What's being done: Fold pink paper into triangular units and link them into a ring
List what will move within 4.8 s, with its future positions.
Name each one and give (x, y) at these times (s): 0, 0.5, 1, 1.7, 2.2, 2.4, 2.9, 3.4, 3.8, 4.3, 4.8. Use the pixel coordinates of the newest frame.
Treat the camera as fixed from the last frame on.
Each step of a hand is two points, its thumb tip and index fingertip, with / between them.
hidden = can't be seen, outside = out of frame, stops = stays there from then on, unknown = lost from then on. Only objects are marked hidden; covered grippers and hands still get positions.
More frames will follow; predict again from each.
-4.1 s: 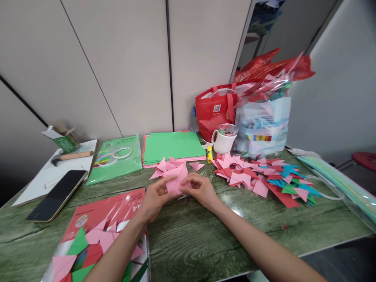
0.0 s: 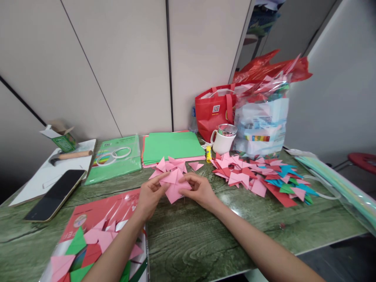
pink folded paper unit: (175, 186) (176, 187) (177, 185) (177, 178) (175, 175) (176, 174) (176, 174) (176, 175) (175, 175) (176, 175) (179, 177)
left hand: (171, 185)/(170, 172) (174, 188)/(171, 170) (174, 185)/(175, 188) (175, 185)/(177, 178) (173, 187)/(175, 179) (175, 189)/(175, 180) (175, 188)/(175, 185) (175, 187)/(173, 179) (175, 187)/(174, 184) (175, 187)/(173, 181) (177, 190)/(178, 187)
right hand: (180, 192)/(179, 182) (179, 195)/(176, 180) (179, 191)/(180, 181) (187, 181)/(182, 179) (180, 190)/(179, 182) (180, 189)/(180, 184) (180, 187)/(181, 187) (179, 189)/(183, 185) (178, 187)/(180, 189) (179, 189)/(186, 184) (179, 188)/(184, 178)

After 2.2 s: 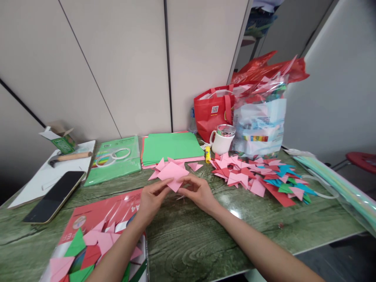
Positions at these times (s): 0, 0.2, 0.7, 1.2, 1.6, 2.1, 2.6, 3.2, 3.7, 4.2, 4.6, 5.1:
left hand: (173, 188)/(174, 180) (174, 190)/(174, 181) (174, 189)/(174, 186) (174, 188)/(172, 180) (175, 187)/(174, 185) (175, 187)/(172, 182) (176, 190)/(178, 187) (176, 189)/(177, 186) (176, 190)/(175, 185) (176, 190)/(175, 185) (173, 188)/(170, 174) (175, 187)/(166, 170)
right hand: (179, 190)/(178, 183) (179, 189)/(179, 185) (179, 188)/(180, 187) (178, 190)/(183, 186) (178, 188)/(179, 189) (178, 189)/(186, 185) (178, 189)/(183, 179) (177, 192)/(178, 183) (178, 192)/(179, 181) (178, 190)/(177, 181) (180, 186)/(182, 178) (182, 181)/(183, 168)

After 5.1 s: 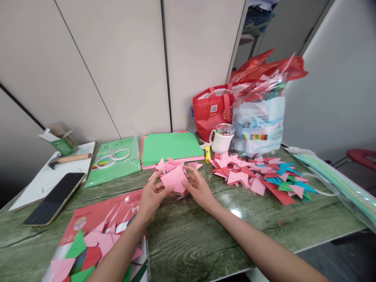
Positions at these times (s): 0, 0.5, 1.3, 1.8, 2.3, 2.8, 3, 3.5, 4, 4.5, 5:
pink folded paper unit: (175, 179) (177, 183) (175, 184) (176, 185) (175, 194) (177, 195) (177, 195) (179, 196) (179, 195) (179, 194) (175, 187)
left hand: (175, 187)/(166, 171) (178, 189)/(179, 186) (176, 186)/(178, 181) (177, 187)/(174, 189) (177, 188)/(174, 194) (174, 183)/(176, 192) (174, 185)/(178, 189) (175, 186)/(179, 192) (179, 191)/(177, 191) (180, 194)/(177, 197) (177, 188)/(174, 191)
right hand: (182, 181)/(183, 168) (177, 190)/(176, 176) (177, 191)/(173, 181) (178, 188)/(177, 187) (177, 192)/(178, 185) (177, 190)/(178, 191) (177, 190)/(177, 190) (178, 190)/(178, 192) (178, 190)/(177, 187) (181, 182)/(183, 179) (177, 192)/(177, 185)

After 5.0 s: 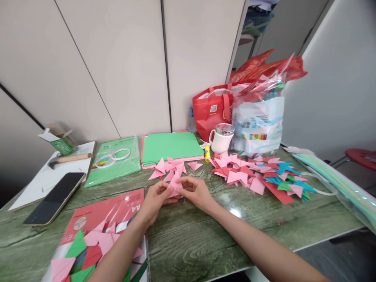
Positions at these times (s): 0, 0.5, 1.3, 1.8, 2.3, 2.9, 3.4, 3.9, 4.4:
pink folded paper unit: (175, 186) (177, 186) (176, 188) (175, 186) (177, 190) (179, 190) (179, 193) (166, 187) (154, 181)
left hand: (177, 188)/(173, 191) (177, 189)/(176, 192) (179, 192)/(177, 189) (179, 188)/(176, 188) (181, 191)/(180, 199) (182, 194)/(183, 200) (183, 197)/(179, 204) (157, 175)/(161, 178) (179, 192)/(180, 186)
right hand: (177, 191)/(177, 184) (177, 190)/(173, 184) (177, 188)/(179, 189) (180, 182)/(180, 184) (179, 186)/(177, 183) (178, 186)/(178, 186) (177, 194)/(180, 195) (186, 177)/(185, 174) (190, 200)/(188, 193)

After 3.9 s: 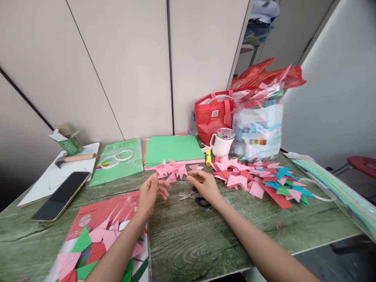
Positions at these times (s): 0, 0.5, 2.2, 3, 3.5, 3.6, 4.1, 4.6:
pink folded paper unit: (168, 187) (157, 181) stops
bunch of pink, red and green folded triangles: (96, 249) (96, 249) (96, 249) (110, 247) (117, 242) (116, 242) (147, 220) (252, 168)
left hand: (160, 175)/(163, 178) (181, 193)/(182, 187) (243, 251)/(243, 248) (121, 210)/(124, 204) (124, 197)/(124, 205) (131, 197)/(132, 202) (126, 194)/(131, 187) (139, 211)/(141, 206)
right hand: (187, 179)/(187, 176) (191, 201)/(190, 195) outside outside (120, 249)/(134, 213) (123, 247)/(136, 217) (155, 224)/(161, 209) (258, 177)/(282, 166)

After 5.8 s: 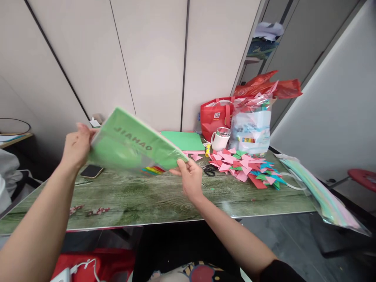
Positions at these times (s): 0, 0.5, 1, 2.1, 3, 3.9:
red and green plastic-wrapped A4 paper pack: (136, 147) (151, 190) (135, 194) (124, 182) stops
small pink paper triangle: hidden hidden hidden (194, 155) (185, 155) (186, 154)
left hand: (80, 123)/(103, 136) (164, 154)/(152, 162) (155, 161)/(149, 167) (158, 156)/(159, 156) (183, 156)/(182, 156) (181, 157)/(182, 156)
right hand: (178, 161)/(177, 161) (184, 218)/(183, 212) (160, 221)/(159, 218) (198, 157)/(197, 151) (185, 159)/(188, 155) (186, 158)/(184, 158)

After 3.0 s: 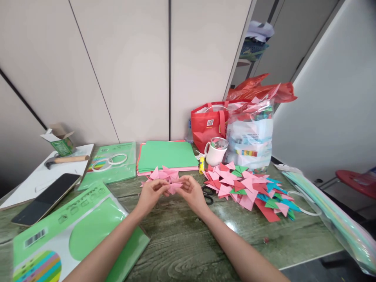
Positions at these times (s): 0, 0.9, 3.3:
left hand: (171, 186)/(172, 184) (170, 186)/(171, 182) (78, 172)/(57, 160)

